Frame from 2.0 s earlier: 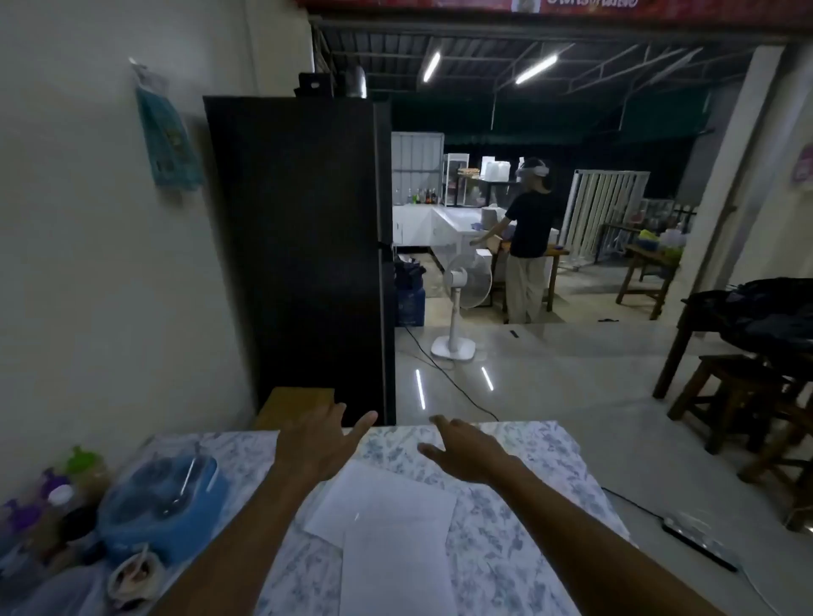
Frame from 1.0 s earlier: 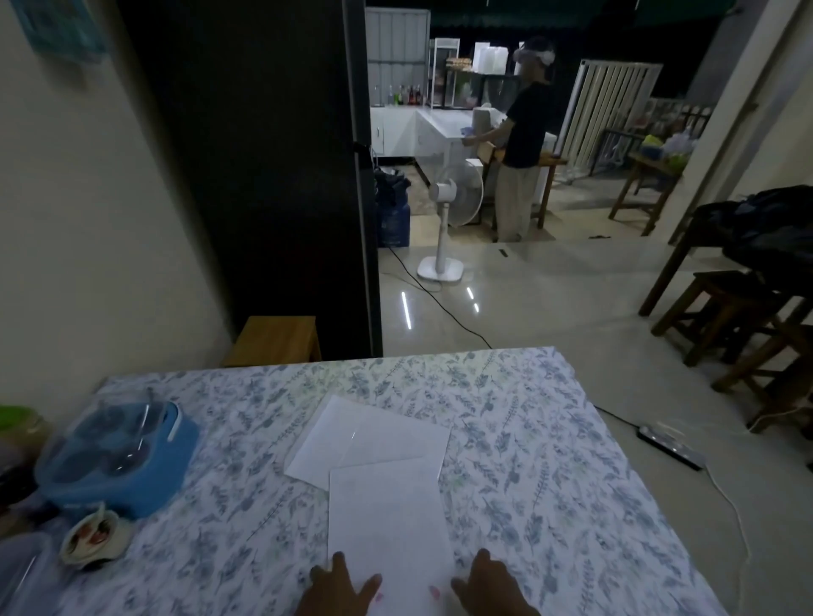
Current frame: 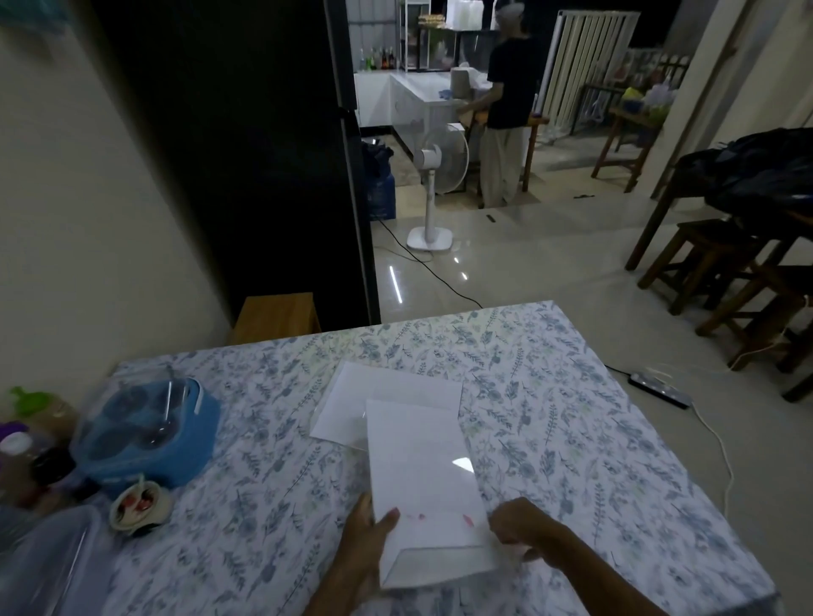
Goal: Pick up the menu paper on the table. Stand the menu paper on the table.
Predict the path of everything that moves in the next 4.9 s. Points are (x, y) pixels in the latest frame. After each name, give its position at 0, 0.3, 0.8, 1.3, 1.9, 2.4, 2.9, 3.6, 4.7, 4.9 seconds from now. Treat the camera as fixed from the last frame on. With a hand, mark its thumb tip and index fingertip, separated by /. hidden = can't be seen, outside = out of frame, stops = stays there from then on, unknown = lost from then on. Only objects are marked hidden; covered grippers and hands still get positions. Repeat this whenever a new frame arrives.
Chinese food menu in clear stand: (426, 489) (433, 442) (495, 357) (522, 330) (507, 325) (514, 338) (516, 340) (526, 347) (538, 349) (538, 349)
Thai food menu in clear stand: (362, 399) (362, 399) (362, 399) (362, 399) (362, 399) (362, 399) (362, 399) (362, 399) (362, 399) (389, 402)
left hand: (395, 518)/(388, 498) (432, 455)/(424, 438) (498, 402)/(462, 372) (482, 368)/(475, 352) (473, 366)/(466, 361) (483, 410)/(478, 402) (484, 398)/(474, 395) (491, 402)/(483, 395) (459, 435)/(442, 416) (444, 447)/(398, 435)
right hand: (505, 532)/(502, 529) (448, 418)/(460, 457) (524, 359)/(511, 350) (544, 342)/(538, 327) (535, 329)/(535, 324) (545, 337)/(540, 332) (550, 352)/(545, 343) (554, 357)/(554, 354) (511, 418)/(519, 419) (435, 416)/(439, 397)

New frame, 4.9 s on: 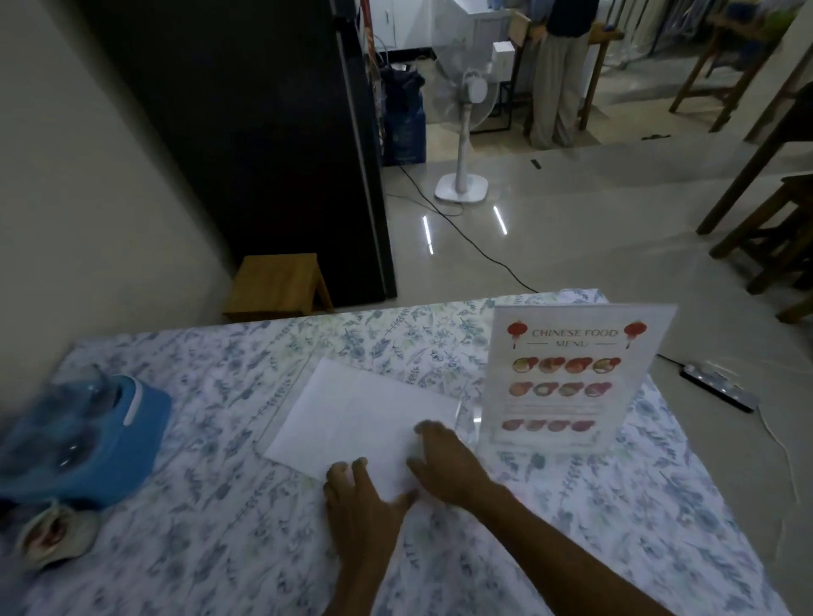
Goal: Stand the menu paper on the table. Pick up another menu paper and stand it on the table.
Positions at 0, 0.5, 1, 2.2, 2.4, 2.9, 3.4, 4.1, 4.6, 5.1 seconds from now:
Thai food menu in clear stand: (360, 425) (361, 423) (349, 473) (342, 391) (345, 385) (339, 397) (329, 400) (344, 398) stops
left hand: (421, 497)/(366, 470) (358, 474)/(314, 449) (297, 493)/(287, 480) (280, 337)/(276, 314) (283, 330)/(278, 304) (290, 355)/(266, 302) (289, 346)/(281, 303) (442, 388)/(428, 339) (540, 366)/(473, 298) (506, 380)/(497, 374)
right hand: (413, 453)/(425, 424) (403, 443)/(433, 409) (436, 500)/(429, 480) (407, 321)/(414, 327) (409, 320)/(413, 321) (407, 336)/(414, 361) (492, 418)/(497, 420) (584, 407)/(583, 419) (643, 394)/(672, 371) (628, 399)/(626, 372)

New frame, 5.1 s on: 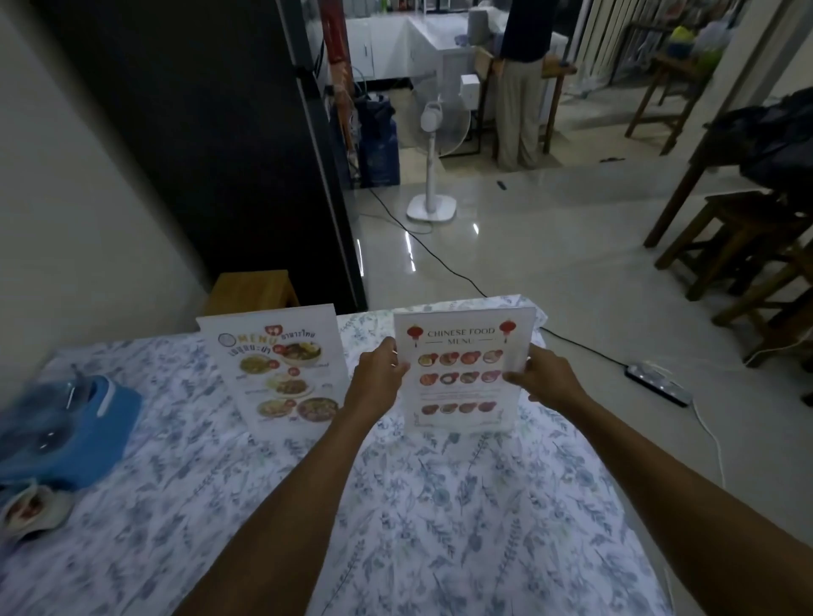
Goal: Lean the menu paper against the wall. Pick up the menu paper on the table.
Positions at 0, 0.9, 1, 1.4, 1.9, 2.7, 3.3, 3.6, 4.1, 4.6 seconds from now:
Chinese food menu in clear stand: (460, 373) (186, 440) (132, 428) (9, 320) (53, 286) (67, 318) (72, 322) (73, 325) (59, 322) (59, 322)
left hand: (407, 363)/(400, 358) (29, 467)/(28, 455) outside outside outside outside outside outside (13, 288)/(10, 302) (152, 314)/(159, 330)
right hand: (505, 377)/(508, 356) (223, 447)/(238, 415) (165, 436)/(181, 410) (32, 310)/(41, 293) (67, 274)/(73, 270) (75, 295)/(87, 289) (70, 302)/(78, 300) (64, 305)/(81, 301) (64, 304)/(67, 311) (141, 336)/(155, 332)

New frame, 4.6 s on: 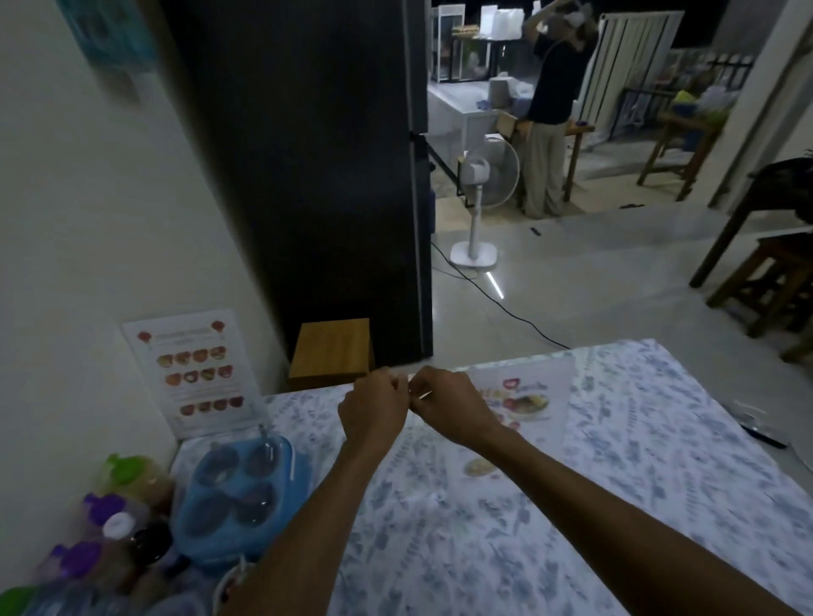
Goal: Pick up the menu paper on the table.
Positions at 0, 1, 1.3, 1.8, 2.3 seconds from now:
Thai food menu in clear stand: (508, 425) (543, 400) (611, 361) (656, 305) (650, 299)
left hand: (401, 370)/(396, 386) (500, 402)/(489, 401) (573, 357)/(558, 363) (621, 313)/(606, 325) (616, 310)/(602, 321)
right hand: (405, 393)/(409, 389) (596, 401)/(597, 402) (665, 358)/(666, 359) (693, 307)/(693, 310) (689, 303)/(687, 303)

